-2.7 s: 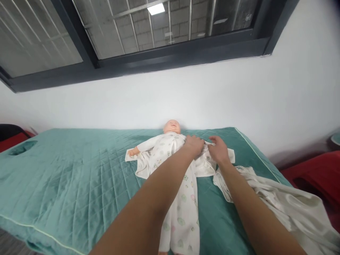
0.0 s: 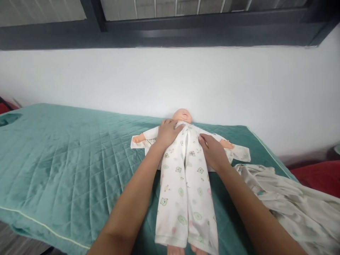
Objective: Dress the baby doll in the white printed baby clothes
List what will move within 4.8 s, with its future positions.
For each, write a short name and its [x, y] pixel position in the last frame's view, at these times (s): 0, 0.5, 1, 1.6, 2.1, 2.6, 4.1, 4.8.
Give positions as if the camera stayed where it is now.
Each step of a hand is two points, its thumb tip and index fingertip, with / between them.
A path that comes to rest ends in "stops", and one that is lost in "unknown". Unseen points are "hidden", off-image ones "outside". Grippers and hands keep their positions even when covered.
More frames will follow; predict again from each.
white printed baby pants: [186, 181] [179, 165] [178, 164] [179, 171] [181, 183] [183, 187] [179, 192] [181, 196]
left hand: [183, 125]/[180, 124] [179, 127]/[180, 126] [182, 125]/[179, 131] [184, 128]/[176, 136] [168, 131]/[166, 145] [155, 141]/[157, 151] [167, 140]/[171, 135] [178, 154]/[169, 156]
right hand: [200, 138]/[197, 135] [182, 133]/[183, 125] [186, 131]/[190, 137] [183, 144]/[184, 151] [181, 147]/[187, 150] [180, 147]/[187, 150] [169, 158]/[166, 158] [176, 144]/[182, 154]

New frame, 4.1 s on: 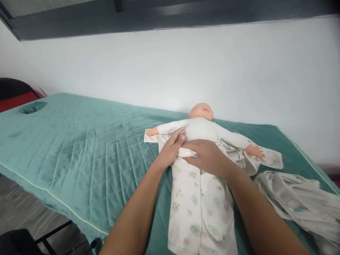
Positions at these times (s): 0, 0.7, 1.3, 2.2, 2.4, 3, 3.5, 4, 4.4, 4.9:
white printed baby pants: [201, 197] [203, 200] [205, 202] [205, 203] [206, 205] [206, 208] [205, 206] [204, 203] stops
left hand: [185, 136]/[189, 131] [198, 153]/[187, 154] [185, 147]/[178, 162] [172, 154]/[176, 163] [178, 164]/[180, 173] [185, 161]/[180, 174] [193, 149]/[189, 135] [195, 141]/[192, 138] [192, 139]/[188, 129] [188, 135]/[186, 126]
right hand: [187, 156]/[183, 155] [197, 142]/[202, 153] [201, 135]/[208, 150] [203, 136]/[214, 150] [204, 137]/[214, 150] [229, 158]/[235, 175] [229, 154]/[230, 168] [226, 149]/[228, 163] [226, 148]/[227, 138] [225, 147]/[222, 136]

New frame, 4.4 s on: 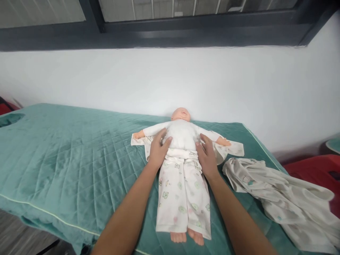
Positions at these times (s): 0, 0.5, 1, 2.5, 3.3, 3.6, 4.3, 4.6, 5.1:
white printed baby pants: [184, 191] [184, 191] [184, 191] [184, 191] [184, 191] [182, 194] [183, 197] [183, 196] [182, 181]
left hand: [171, 138]/[168, 130] [167, 135]/[166, 128] [167, 135]/[168, 129] [175, 129]/[178, 121] [173, 154]/[173, 145] [179, 165]/[174, 158] [176, 169]/[164, 177] [173, 176]/[164, 179] [173, 158]/[167, 160]
right hand: [198, 143]/[200, 136] [195, 142]/[196, 134] [195, 143]/[195, 133] [187, 129]/[186, 120] [188, 151]/[187, 137] [185, 164]/[185, 164] [190, 163]/[197, 175] [191, 169]/[200, 178] [190, 164]/[194, 163]

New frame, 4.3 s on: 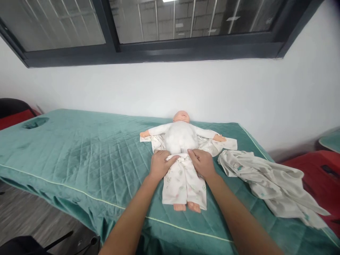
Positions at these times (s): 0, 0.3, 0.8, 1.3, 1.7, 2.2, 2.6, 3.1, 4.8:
white printed baby pants: [184, 181] [184, 180] [183, 169] [185, 175] [182, 178] [176, 202] [168, 238] hidden hidden
left hand: [178, 156]/[168, 164] [175, 162]/[168, 165] [175, 148]/[171, 151] [179, 169]/[174, 169] [174, 168]/[172, 168] [174, 192]/[170, 189] [163, 226]/[165, 208] unknown
right hand: [189, 152]/[195, 162] [190, 157]/[198, 164] [189, 154]/[193, 154] [195, 164]/[194, 162] [187, 209]/[187, 183] [185, 205]/[191, 199] outside/[179, 229] unknown

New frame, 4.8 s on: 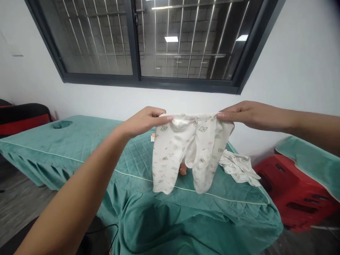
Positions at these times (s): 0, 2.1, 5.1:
white printed baby pants: [189, 143] hidden [177, 158]
right hand: [217, 117]/[213, 127] [169, 141]/[170, 143] unknown

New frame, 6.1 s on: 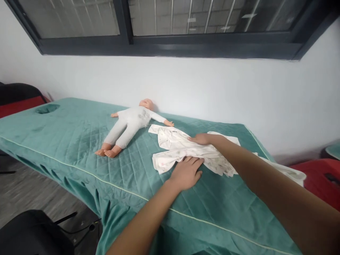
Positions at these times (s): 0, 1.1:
white printed baby pants: [190, 158] [173, 176]
white printed baby shirt: [189, 143] [196, 159]
left hand: [202, 173]/[205, 161] [201, 200]/[186, 166]
right hand: [186, 139]/[191, 141] [189, 191]/[187, 187]

